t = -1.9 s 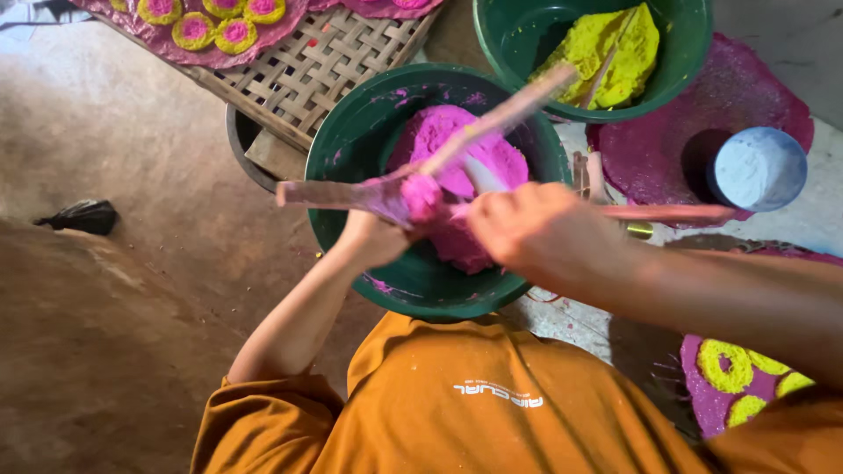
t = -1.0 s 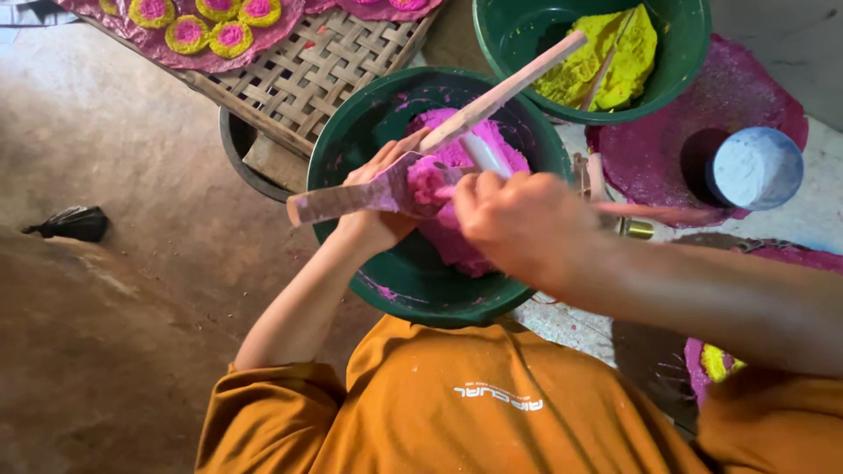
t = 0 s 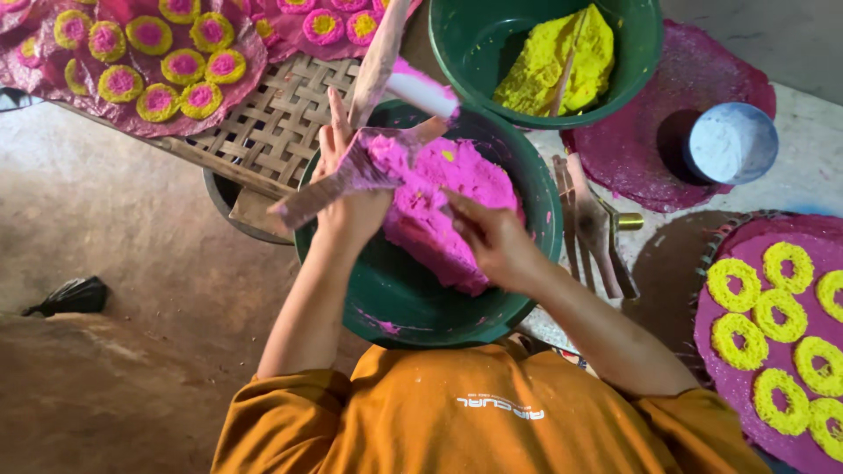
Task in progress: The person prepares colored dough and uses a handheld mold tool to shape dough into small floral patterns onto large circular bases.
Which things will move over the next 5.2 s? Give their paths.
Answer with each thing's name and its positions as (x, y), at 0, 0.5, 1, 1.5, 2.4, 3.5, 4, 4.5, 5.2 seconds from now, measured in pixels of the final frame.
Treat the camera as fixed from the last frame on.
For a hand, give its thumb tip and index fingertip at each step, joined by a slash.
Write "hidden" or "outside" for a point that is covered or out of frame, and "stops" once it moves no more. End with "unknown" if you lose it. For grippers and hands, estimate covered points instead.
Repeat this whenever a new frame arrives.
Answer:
wooden dough press with brass nozzle (pink-stained): (373, 155) (489, 205) (756, 398) outside outside outside outside outside outside
pink-stained wooden spatula: (441, 198) (505, 198) (579, 199) stops
left hand: (394, 161)/(357, 112) (479, 255)/(490, 241) (715, 394)/(708, 361) outside (833, 221)/outside (832, 151)/outside outside outside (748, 267)/(750, 233)
right hand: (453, 219)/(444, 183) (551, 212)/(559, 171) outside outside outside outside outside outside outside

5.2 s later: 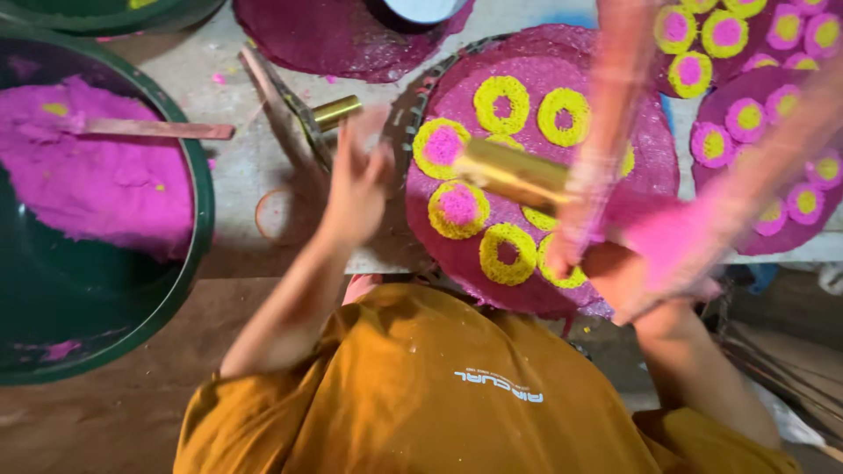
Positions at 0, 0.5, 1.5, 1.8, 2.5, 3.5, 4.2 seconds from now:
wooden dough press with brass nozzle (pink-stained): (613, 204) (649, 169) (496, 160) (492, 168) (532, 200) (547, 155) (591, 204)
round magenta sheet with yellow dough rings: (533, 178) (534, 180) (518, 171) stops
round woven tray stacked with magenta sheets: (537, 171) (539, 183) (521, 175) stops
left hand: (388, 144)/(389, 106) (418, 141)/(421, 104) (379, 34)/(405, 46) (390, 55)/(419, 52) (439, 88)/(462, 97) (458, 40)/(482, 54) (521, 87)/(537, 101)
right hand: (556, 249)/(554, 235) (726, 266)/(610, 221) (545, 184)/(538, 232) (568, 200)/(531, 217) (581, 230)/(572, 280) (589, 180)/(575, 208) (631, 239)/(615, 270)

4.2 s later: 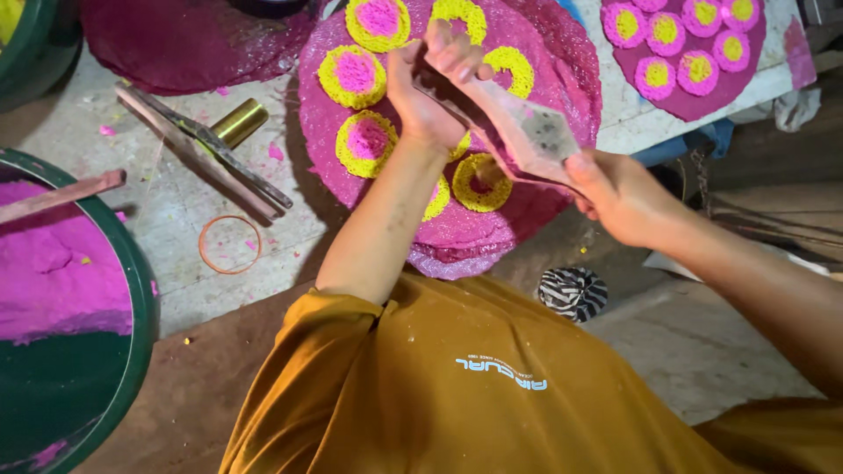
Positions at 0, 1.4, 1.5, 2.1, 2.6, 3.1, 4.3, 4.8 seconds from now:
wooden dough press with brass nozzle (pink-stained): (524, 136) (552, 94) (554, 79) (521, 55) outside outside (639, 64) (147, 86)
left hand: (412, 38)/(433, 48) outside outside outside outside outside (294, 153)/(283, 116) (140, 316)/(116, 285)
right hand: (574, 157)/(571, 194) (600, 110)/(590, 150) (607, 96)/(587, 147) (569, 67)/(559, 81) (534, 11)/(531, 38) (515, 7)/(526, 31) (655, 134)/(596, 123) (198, 142)/(216, 127)

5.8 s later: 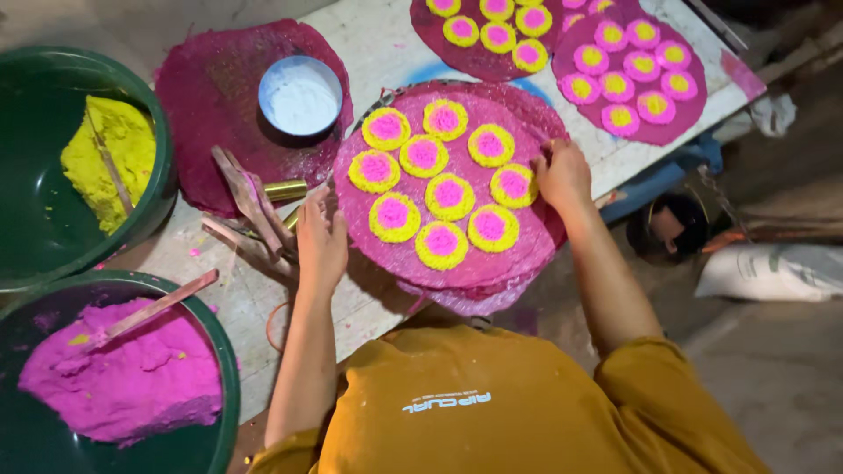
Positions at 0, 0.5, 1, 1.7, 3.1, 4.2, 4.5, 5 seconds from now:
wooden dough press with brass nozzle (yellow-stained): (253, 246) (253, 246) (253, 246) (253, 246) (253, 246) (333, 252) (352, 240) (364, 221)
round magenta sheet with yellow dough rings: (448, 188) (439, 187) (634, 147) (585, 99) stops
left hand: (340, 212)/(327, 189) (350, 173)/(350, 154) (555, 101)/(565, 74) (500, 64)/(497, 47) (308, 352)/(295, 312) (171, 175)/(222, 123) (221, 154)/(249, 101) (248, 126)/(267, 96)
right hand: (537, 158)/(546, 147) (522, 140)/(528, 131) (764, 85)/(759, 83) (696, 132)/(708, 123) (310, 296)/(301, 257) (320, 290)/(328, 370) (332, 286)/(336, 342) (372, 241)/(336, 305)

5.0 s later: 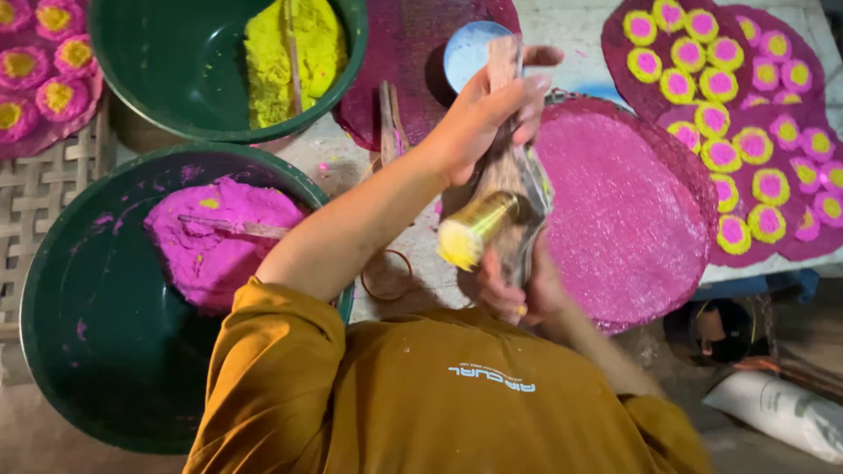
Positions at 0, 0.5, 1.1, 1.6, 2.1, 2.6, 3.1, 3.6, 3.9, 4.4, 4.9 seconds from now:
wooden dough press with brass nozzle (yellow-stained): (507, 200) (631, 155) (652, 155) (582, 312) (557, 392) (483, 260) (463, 252) (463, 260) (430, 257) (348, 247) (204, 269)
small clump of yellow dough strands: hidden (574, 198) (568, 202) (555, 192) stops
left hand: (539, 82)/(555, 59) (612, 49)/(600, 73) (606, 130)/(581, 140) (696, 353)/(703, 361) (530, 408)/(565, 358) (489, 316)/(519, 304) (480, 304)/(492, 276) (466, 312)/(473, 285) (440, 303)/(447, 305) (342, 309)/(369, 278) (218, 304)/(205, 263)
right hand: (543, 225)/(490, 268) (679, 181)/(688, 184) (709, 202)/(685, 198) (716, 340)/(721, 298) (732, 438)/(707, 390) (634, 165)/(626, 167) (624, 299)/(627, 277) (590, 300)/(585, 250) (558, 242)/(539, 212) (443, 188)/(410, 179) (442, 244)/(400, 213)

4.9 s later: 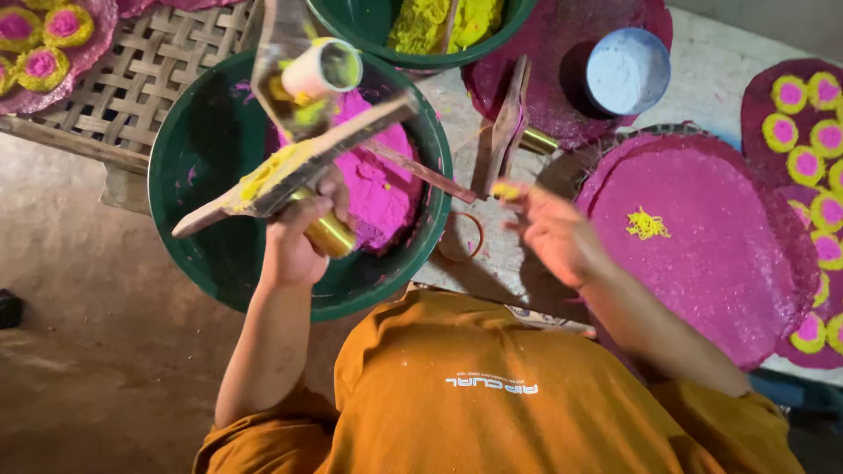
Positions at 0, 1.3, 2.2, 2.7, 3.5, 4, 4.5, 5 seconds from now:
wooden dough press with brass nozzle (yellow-stained): (290, 171) (275, 181) (249, 167) (225, 186) (233, 199) (234, 188) outside outside
yellow-stained wooden spatula: (449, 26) (449, 26) (449, 26) (449, 26) (449, 26) outside outside outside
small clump of yellow dough strands: (645, 225) hidden (630, 167) hidden hidden hidden hidden hidden
left hand: (324, 205)/(325, 162) (308, 210)/(311, 176) (289, 185)/(277, 166) (271, 209)/(259, 180) (279, 223)/(288, 219) (272, 215)/(275, 204) outside (349, 3)/outside
right hand: (527, 236)/(497, 191) (657, 227)/(658, 221) (635, 173)/(627, 143) (518, 14)/outside (435, 50)/(411, 51) outside outside (412, 103)/(376, 87)

